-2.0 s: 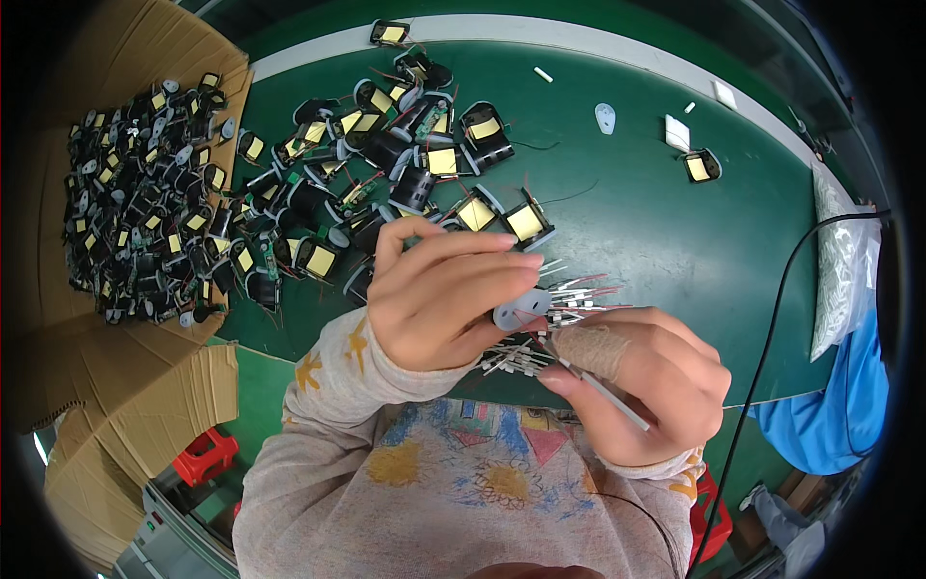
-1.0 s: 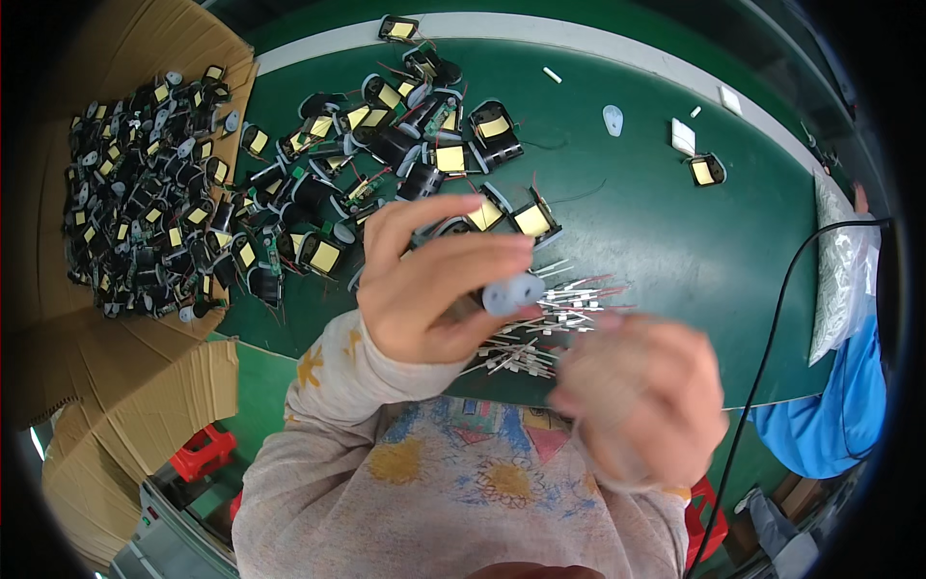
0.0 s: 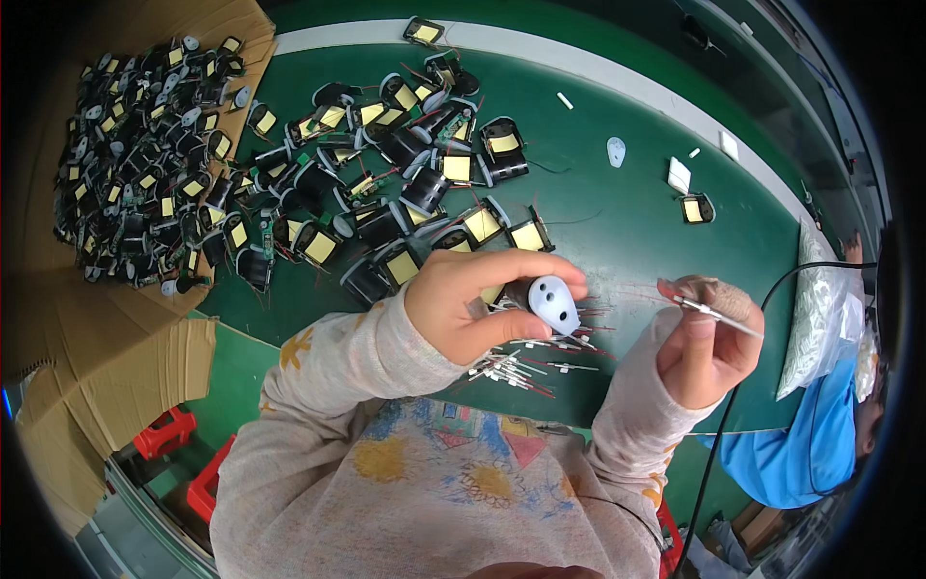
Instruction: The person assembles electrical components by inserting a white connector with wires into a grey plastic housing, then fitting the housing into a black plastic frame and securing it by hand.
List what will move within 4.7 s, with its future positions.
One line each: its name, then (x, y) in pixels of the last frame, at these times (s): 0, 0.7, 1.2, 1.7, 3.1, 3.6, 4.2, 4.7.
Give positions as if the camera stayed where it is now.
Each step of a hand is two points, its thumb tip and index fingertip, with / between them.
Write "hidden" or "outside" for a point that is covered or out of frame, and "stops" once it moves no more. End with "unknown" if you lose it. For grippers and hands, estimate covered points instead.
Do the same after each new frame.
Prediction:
black frame with grey cap: (544, 301) (531, 312) (525, 312) (526, 314) (525, 314) (521, 320) (557, 202) hidden
white connector with red wires: (703, 308) (581, 388) (574, 385) (573, 378) (573, 323) (552, 325) (594, 209) hidden
left hand: (549, 343)/(571, 274) (532, 329)/(527, 285) (531, 333)/(520, 282) (531, 333)/(522, 286) (536, 347)/(516, 306) (527, 332)/(520, 311) (572, 203)/(570, 179) (532, 68)/(519, 49)
right hand: (700, 315)/(702, 293) (554, 408)/(575, 395) (567, 413)/(572, 392) (573, 415)/(575, 379) (589, 360)/(601, 317) (578, 357)/(568, 314) (626, 218)/(617, 203) (578, 313)/(578, 282)

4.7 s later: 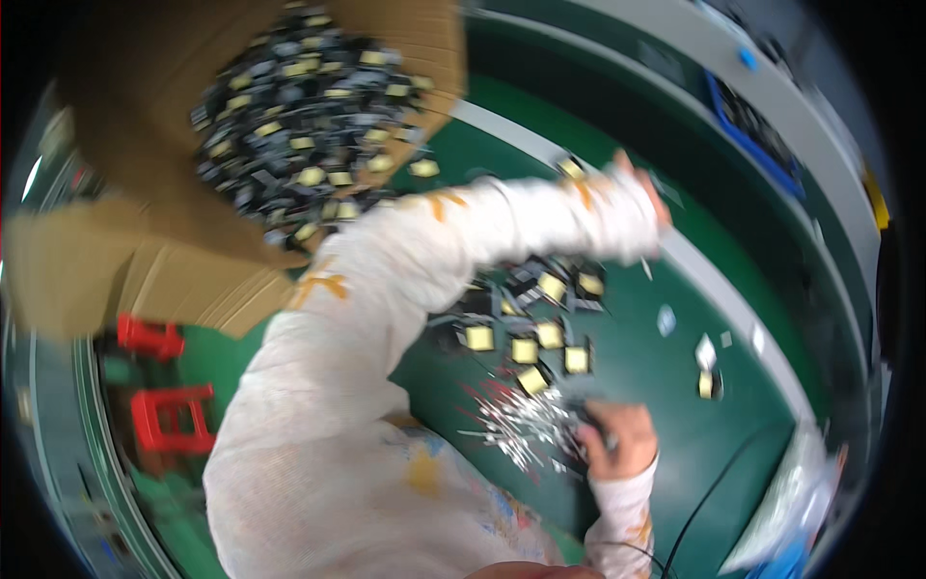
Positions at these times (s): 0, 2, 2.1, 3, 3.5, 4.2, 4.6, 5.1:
black frame with grey cap: (589, 282) (610, 425) (609, 424) (575, 401) stops
white connector with red wires: hidden (673, 398) (674, 395) (690, 449) (618, 461) (599, 446) stops
left hand: (635, 240)/(633, 220) (615, 438)/(632, 412) (615, 438)/(632, 412) (573, 432)/(601, 393) (562, 433)/(581, 389) (562, 417)/(582, 388) stops
right hand: (588, 432)/(598, 410) (669, 381)/(670, 373) (674, 379)/(673, 371) (689, 447)/(706, 437) (582, 465)/(617, 446) (577, 462)/(606, 440) stops

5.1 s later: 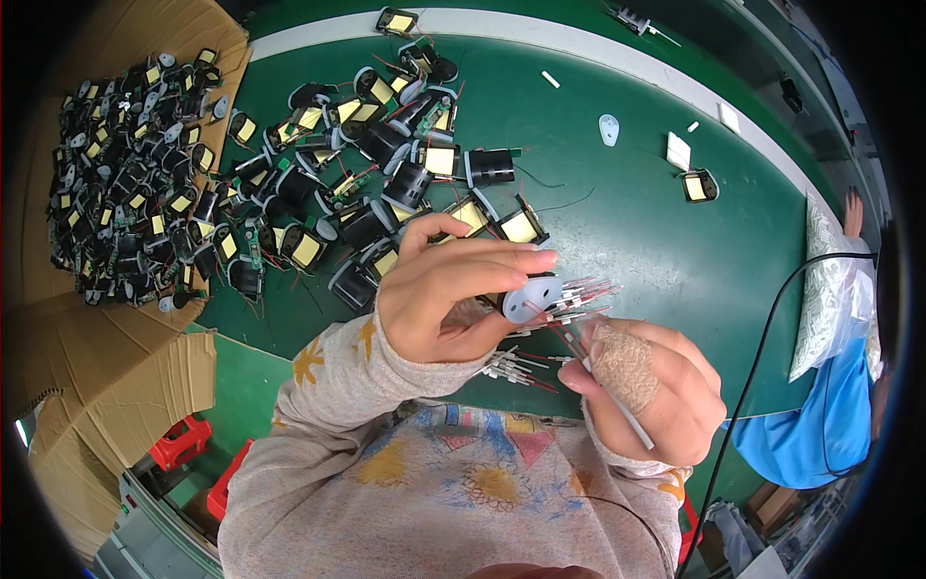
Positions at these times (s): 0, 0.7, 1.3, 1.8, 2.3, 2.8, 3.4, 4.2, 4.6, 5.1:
black frame with grey cap: (527, 300) (531, 307) (528, 310) (532, 313) (534, 317) (538, 318) (538, 316) (551, 328) (552, 338) (603, 234)
white connector with red wires: (583, 359) (588, 365) (596, 359) (595, 365) (589, 368) (584, 367) (568, 351) (576, 325) (581, 343) (653, 236)
left hand: (531, 307)/(523, 273) (526, 302)/(523, 276) (530, 309)/(520, 279) (522, 302)/(521, 281) (512, 302)/(522, 289) (535, 316)/(524, 284) (533, 317)/(526, 282) (532, 327)/(524, 317) (537, 325)/(525, 313) (573, 224)/(571, 204)
right hand: (563, 382)/(586, 345) (561, 380)/(588, 344) (560, 375)/(594, 340) (567, 374)/(596, 343) (580, 388)/(590, 349) (578, 401)/(583, 368) (575, 386)/(570, 350) (603, 375)/(596, 311) (591, 342)/(583, 308) (617, 217)/(611, 210)

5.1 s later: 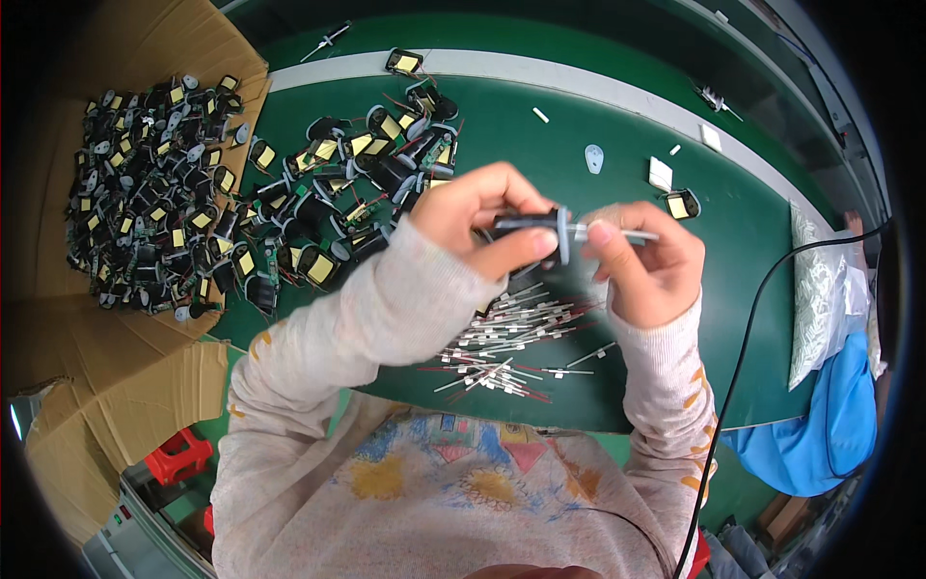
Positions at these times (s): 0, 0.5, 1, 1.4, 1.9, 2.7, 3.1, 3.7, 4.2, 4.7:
black frame with grey cap: (538, 232) (535, 33) (525, 54) stops
white connector with red wires: (582, 232) (550, 30) (550, 54) stops
black frame with grey cap: (510, 252) (510, 252) (519, 251) (485, 248) (469, 265) (498, 336) (507, 346) (505, 361) (507, 359) (518, 317)
white connector with red wires: hidden hidden hidden hidden hidden hidden (564, 302) (562, 317) (567, 320) (665, 330)
left hand: (549, 242)/(546, 225) (544, 60)/(527, 42) (518, 266)/(534, 247) (491, 281)/(501, 232) (466, 288)/(478, 233) (494, 365)/(521, 335) (510, 383)/(527, 330) (504, 401)/(532, 351) (507, 396)/(531, 347) (525, 365)/(536, 312)
right hand: (588, 233)/(584, 228) (610, 288)/(611, 254) (557, 305)/(550, 296) (558, 307)/(551, 298) (544, 316)/(539, 302) (569, 317)/(569, 302) (552, 319)/(561, 293) (542, 328)/(548, 300) (548, 329)/(555, 305) (657, 335)/(664, 317)

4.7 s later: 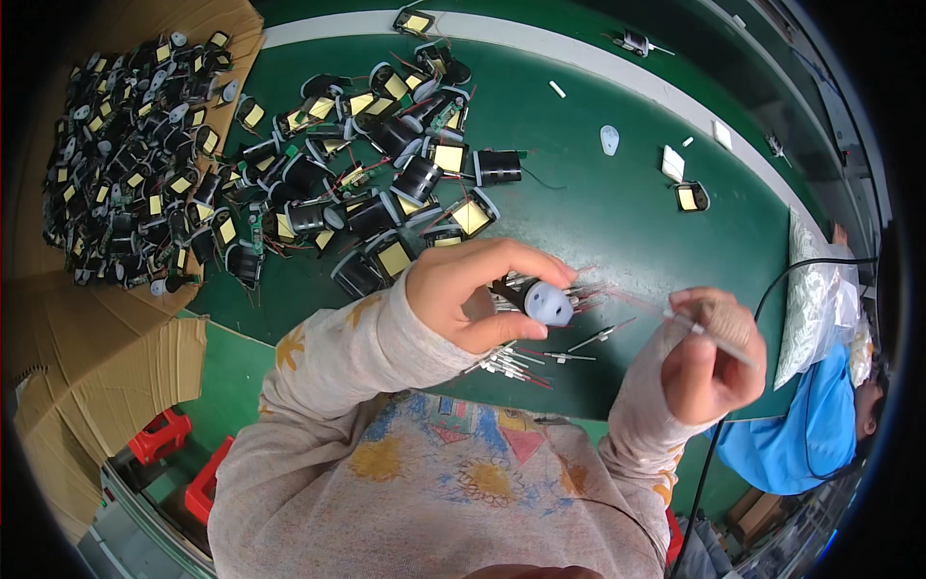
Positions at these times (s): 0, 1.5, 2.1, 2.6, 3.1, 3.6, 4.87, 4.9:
black frame with grey cap: (538, 300) (542, 311) (540, 308) (538, 310) (523, 306) (520, 305) (575, 223) (583, 210)
white connector with red wires: (694, 327) (584, 355) (573, 345) (580, 318) (562, 310) (560, 307) (667, 230) (675, 219)
left hand: (542, 350)/(557, 295) (537, 334)/(542, 287) (531, 318)/(542, 280) (539, 346)/(511, 304) (518, 321)/(509, 298) (523, 323)/(508, 296) (558, 220)/(550, 204) (567, 211)/(559, 196)
right hand: (689, 332)/(693, 314) (586, 393)/(596, 360) (568, 366)/(587, 359) (575, 336)/(589, 310) (583, 360)/(581, 302) (577, 335)/(564, 299) (600, 204)/(596, 193) (605, 198)/(602, 187)

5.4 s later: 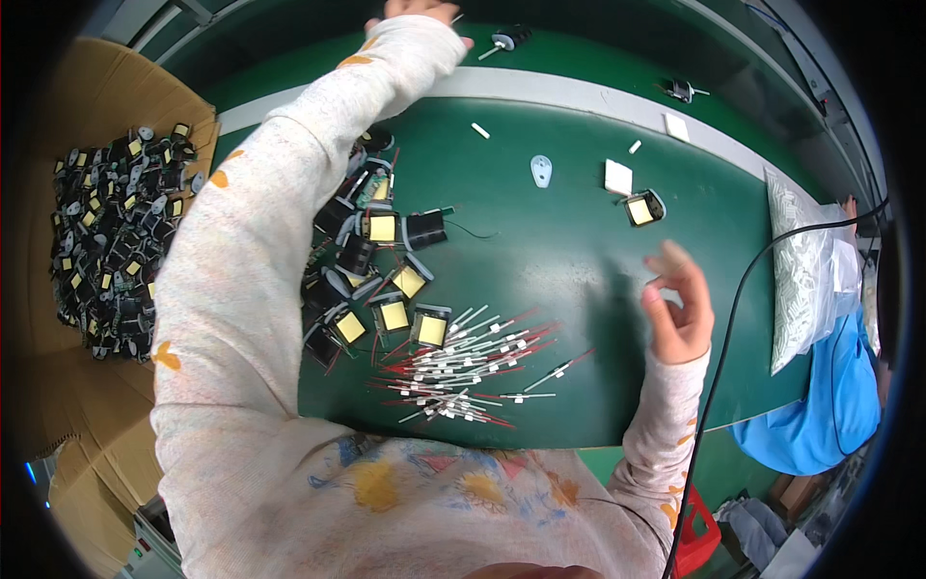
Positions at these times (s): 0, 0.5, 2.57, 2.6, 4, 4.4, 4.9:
black frame with grey cap: (437, 163) (452, 77) stops
white connector with red wires: (457, 17) (478, 64) stops
black frame with grey cap: (424, 229) hidden (418, 354) (417, 354) (416, 355) (415, 355) hidden
white connector with red wires: hidden hidden (500, 405) (501, 406) (472, 409) (459, 412) (460, 410)
left hand: (468, 40)/(461, 15) (429, 230)/(464, 216) (439, 356)/(426, 323) (439, 356)/(426, 323) (429, 350)/(428, 327) (427, 350)/(426, 327) unknown
right hand: (647, 290)/(665, 245) (500, 372)/(484, 346) (471, 414)/(478, 403) (472, 414)/(477, 401) (477, 421)/(474, 421) (473, 437)/(460, 428) (477, 433)/(465, 430)

